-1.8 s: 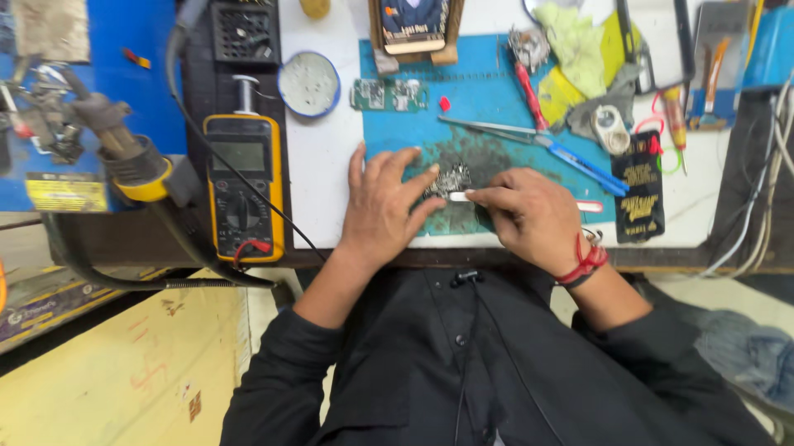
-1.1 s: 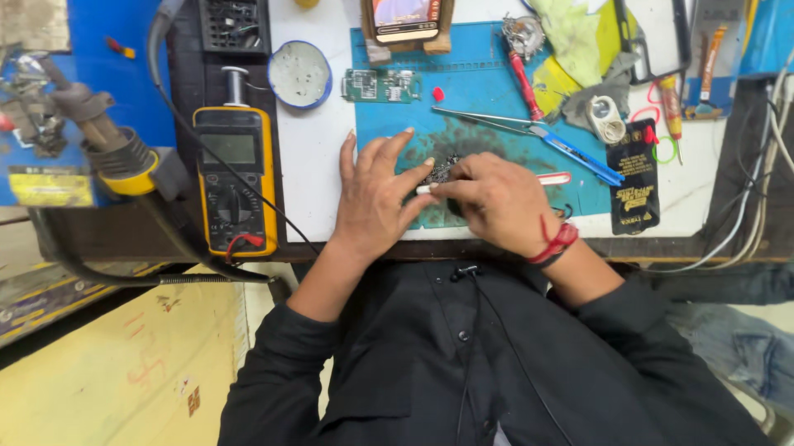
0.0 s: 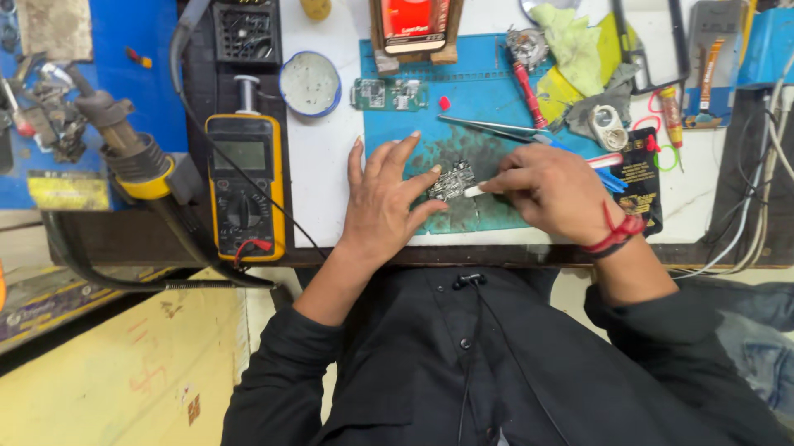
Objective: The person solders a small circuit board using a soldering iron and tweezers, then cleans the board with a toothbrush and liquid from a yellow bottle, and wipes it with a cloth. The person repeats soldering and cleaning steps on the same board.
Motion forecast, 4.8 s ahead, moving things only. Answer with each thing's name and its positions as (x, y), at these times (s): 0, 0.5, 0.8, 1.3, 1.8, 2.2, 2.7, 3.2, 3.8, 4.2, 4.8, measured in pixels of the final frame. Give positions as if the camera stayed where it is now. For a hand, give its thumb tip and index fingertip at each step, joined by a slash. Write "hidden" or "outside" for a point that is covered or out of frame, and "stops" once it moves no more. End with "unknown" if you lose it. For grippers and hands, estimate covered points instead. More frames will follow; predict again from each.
white and red toothbrush: (475, 191) (480, 167) (465, 173) (451, 175) (457, 168) (442, 207) (445, 179) (440, 179) (447, 173) (449, 177) (440, 183)
small black circuit board: (452, 182) (443, 179) (441, 187) (434, 194) (436, 194) (435, 190) (432, 196) (432, 195) (436, 195) (438, 196) (435, 201)
left hand: (444, 209)/(436, 171) (449, 224)/(421, 178) (449, 213)/(446, 153) (444, 219)/(439, 164) (443, 218)/(440, 162) (444, 219)/(439, 164) stops
right hand: (493, 200)/(464, 193) (498, 180)/(488, 165) (480, 187)/(473, 175) (461, 195)/(455, 184) (458, 196)/(451, 181) (461, 207)/(453, 194) (463, 194)/(458, 182) (462, 196)/(455, 182) (466, 187)/(459, 175) (465, 191)/(455, 177) (466, 197)/(457, 184)

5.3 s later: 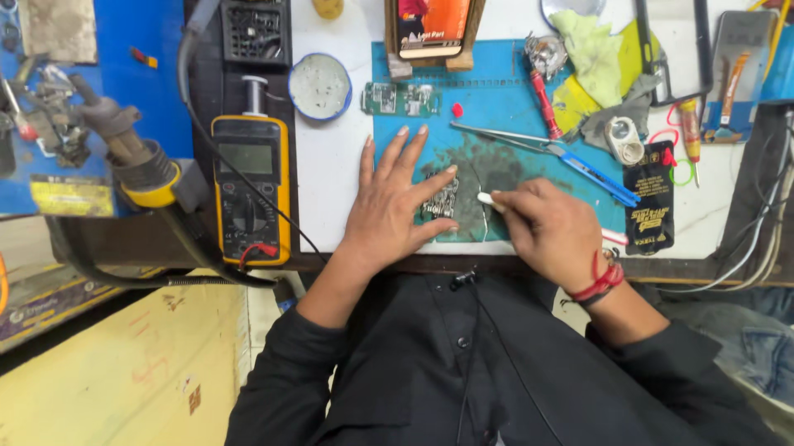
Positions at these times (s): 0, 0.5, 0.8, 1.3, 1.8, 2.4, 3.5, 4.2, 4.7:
white and red toothbrush: (488, 198) (470, 186) (456, 194) (463, 205) (488, 196) (429, 187) (502, 182) (480, 197) (467, 206)
small black circuit board: (442, 196) (444, 195) (442, 199) (449, 197) (431, 180) (422, 194) (431, 188) stops
yellow squeeze bottle: (329, 7) (329, 7) (329, 7) (329, 7) (329, 7) (329, 7) (381, 172) (372, 179) (371, 185)
left hand: (457, 228)/(453, 168) (445, 218)/(450, 174) (447, 213)/(456, 175) (445, 212)/(461, 175) (377, 151)/(357, 118) (338, 43)/(290, 0) (394, 182)/(373, 151) (348, 180)/(357, 157) (340, 185)/(355, 166)
right hand: (501, 207)/(495, 195) (478, 199)/(480, 187) (473, 206)/(467, 197) (475, 210)/(472, 200) (493, 200)/(501, 192) (436, 206)/(424, 168) (508, 193)/(506, 163) (495, 226)/(484, 190) (485, 235)/(472, 202)

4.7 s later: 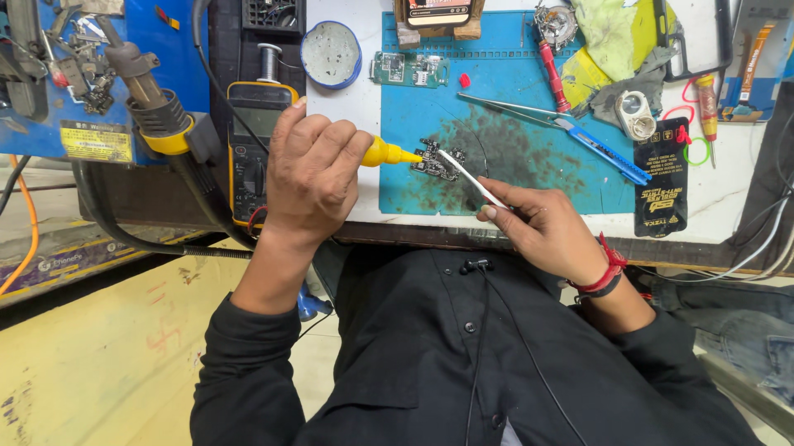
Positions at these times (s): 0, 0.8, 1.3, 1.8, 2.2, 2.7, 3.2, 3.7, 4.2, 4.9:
yellow squeeze bottle: (378, 152) (380, 155) (355, 142) (344, 133) stops
left hand: (349, 152)/(364, 133) (350, 154)/(366, 136) (369, 152)/(350, 119) (394, 189)/(345, 160) (432, 180)/(439, 146) (428, 180)/(440, 157) stops
right hand: (491, 211)/(480, 179) (488, 210)/(476, 176) (492, 209)/(488, 180) (501, 203)/(496, 179) (498, 198)/(483, 181) (503, 194)/(491, 183) (501, 201)/(488, 190) (496, 205)/(483, 195) (499, 199)/(488, 190) (502, 195)/(493, 187)

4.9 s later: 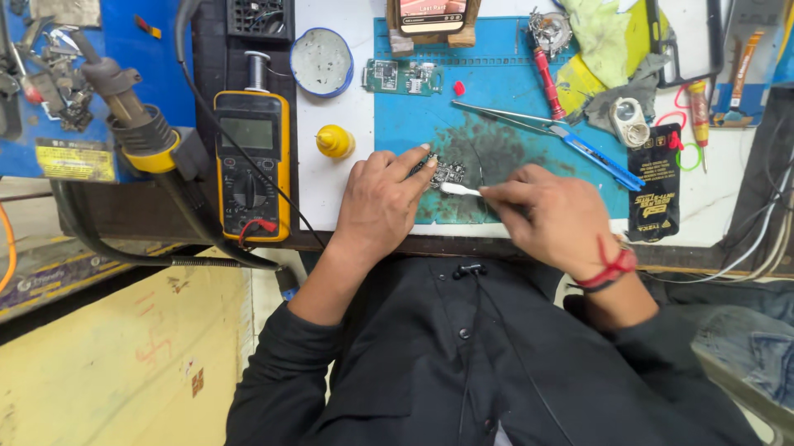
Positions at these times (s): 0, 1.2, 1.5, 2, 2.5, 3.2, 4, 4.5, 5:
white and red toothbrush: (464, 190) (459, 157) (444, 187) (443, 187) (440, 196) (446, 174) (455, 167) (460, 162) (465, 157)
left hand: (423, 187)/(434, 163) (447, 205)/(436, 152) (447, 205)/(436, 152) (446, 205)/(437, 153) (444, 207)/(437, 154) stops
right hand: (496, 201)/(487, 193) (474, 179)/(461, 165) (468, 189)/(458, 176) (468, 187)/(455, 175) (472, 194)/(457, 180) (473, 175)/(452, 173) (490, 170)/(459, 170) (487, 173)/(461, 172) (494, 165)/(463, 166)

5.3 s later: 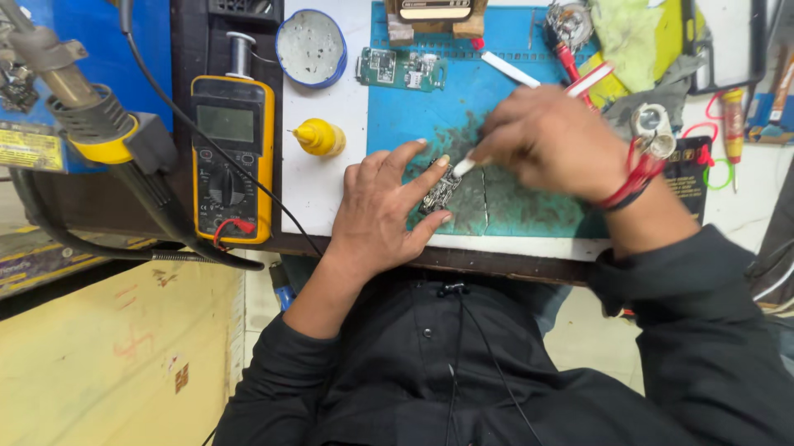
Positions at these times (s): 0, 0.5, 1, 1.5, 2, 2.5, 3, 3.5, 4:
white and red toothbrush: (464, 166) (461, 171) (446, 182) (436, 200) (449, 198) (445, 205) (441, 187) (447, 175) (476, 124)
left hand: (445, 218)/(444, 164) (445, 219)/(444, 163) (447, 222)/(445, 164) (448, 224)/(444, 162) (449, 222)/(445, 163) (448, 226)/(444, 164) (451, 226)/(445, 163) (451, 226)/(443, 161) (447, 221)/(428, 157)
right hand: (490, 178)/(465, 176) (499, 180)/(468, 175) (498, 192)/(466, 179) (486, 193)/(457, 187) (503, 195)/(473, 189) (500, 194)/(468, 190) (494, 183)/(462, 179) (489, 186)/(458, 177) (508, 131)/(500, 129)

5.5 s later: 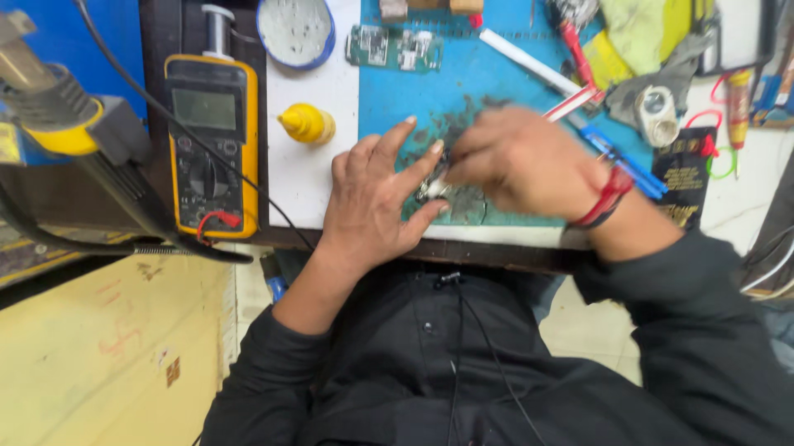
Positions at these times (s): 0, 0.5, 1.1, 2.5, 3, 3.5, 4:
white and red toothbrush: (438, 187) (443, 188) (454, 169) (455, 184) (494, 155) (461, 183) (463, 166)
right hand: (491, 171)/(458, 170) (503, 172)/(462, 168) (501, 165)/(469, 158) (499, 182)/(472, 182) (515, 164)/(511, 156) (479, 190)/(481, 181) (473, 185)/(475, 177)

